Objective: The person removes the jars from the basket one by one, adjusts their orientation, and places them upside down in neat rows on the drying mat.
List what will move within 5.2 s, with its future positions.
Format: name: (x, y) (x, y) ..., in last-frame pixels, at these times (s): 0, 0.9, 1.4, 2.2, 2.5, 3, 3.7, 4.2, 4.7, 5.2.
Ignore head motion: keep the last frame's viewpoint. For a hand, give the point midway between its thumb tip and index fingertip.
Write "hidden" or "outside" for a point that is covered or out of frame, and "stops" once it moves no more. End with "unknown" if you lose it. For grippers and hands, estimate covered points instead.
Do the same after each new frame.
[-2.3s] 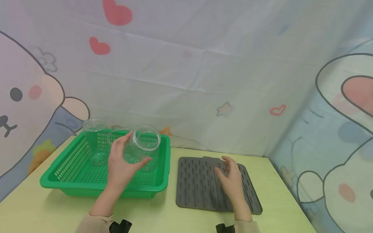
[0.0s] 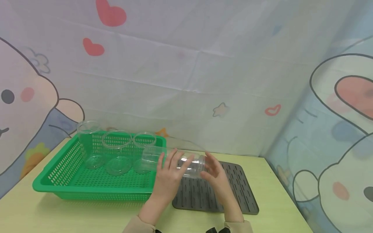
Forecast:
tall clear plastic jar: (174, 162) (176, 164) (184, 160) (192, 154) (189, 151) (179, 155) (177, 157) (177, 157) (180, 148) (187, 145)
left hand: (183, 159) (184, 161) (187, 161) (156, 146) (163, 149) (169, 150) (169, 150) (170, 150) (174, 141) (184, 140)
right hand: (200, 158) (198, 160) (204, 158) (214, 156) (211, 155) (203, 156) (202, 156) (203, 156) (212, 155) (218, 156)

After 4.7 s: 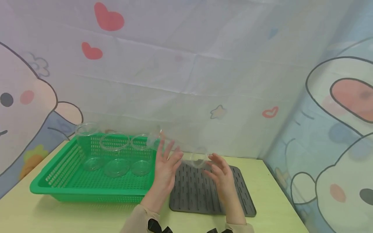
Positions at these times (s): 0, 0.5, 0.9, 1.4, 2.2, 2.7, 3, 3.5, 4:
tall clear plastic jar: (178, 150) (184, 147) (187, 147) (189, 147) (188, 152) stops
left hand: (172, 143) (181, 142) (186, 143) (187, 142) (187, 146) (186, 148) (184, 148) (185, 148) (188, 145)
right hand: (209, 157) (216, 158) (217, 158) stops

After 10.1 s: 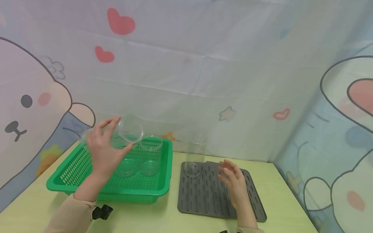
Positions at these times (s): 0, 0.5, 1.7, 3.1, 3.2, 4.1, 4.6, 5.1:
tall clear plastic jar: (114, 134) (135, 145) (173, 161) (183, 160) (184, 160) (188, 157) (185, 157) (181, 158)
left hand: (129, 130) (156, 142) (190, 160) (190, 159) (182, 153) (159, 148) (174, 153) (178, 154)
right hand: (221, 160) (218, 159) (198, 162) (204, 162) (204, 161) (210, 160) (207, 160) (204, 161)

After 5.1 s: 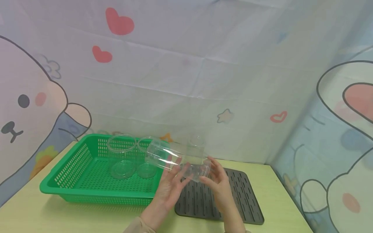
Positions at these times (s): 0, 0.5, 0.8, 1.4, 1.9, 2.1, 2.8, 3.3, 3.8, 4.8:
tall clear plastic jar: (178, 161) (178, 160) (181, 161) (186, 156) (195, 151) (201, 148) (217, 150) (221, 152) (221, 154) (219, 160)
left hand: (175, 155) (174, 156) (176, 156) (182, 150) (195, 146) (200, 145) (213, 146) (217, 148) (218, 149) (216, 155)
right hand: (201, 163) (201, 162) (203, 163) (220, 165) (238, 172) (246, 175) (254, 185) (256, 189) (255, 190) (255, 193)

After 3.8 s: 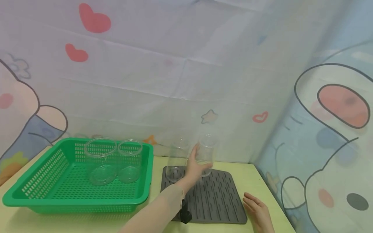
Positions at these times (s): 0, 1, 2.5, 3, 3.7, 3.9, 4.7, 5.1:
tall clear plastic jar: (205, 155) (204, 161) stops
left hand: (203, 150) (201, 156) (198, 165) (203, 178) (182, 164) (165, 154) (96, 134) (86, 139)
right hand: (239, 190) (239, 192) (238, 192) (238, 191) (236, 191) (236, 191) (236, 183) (229, 176)

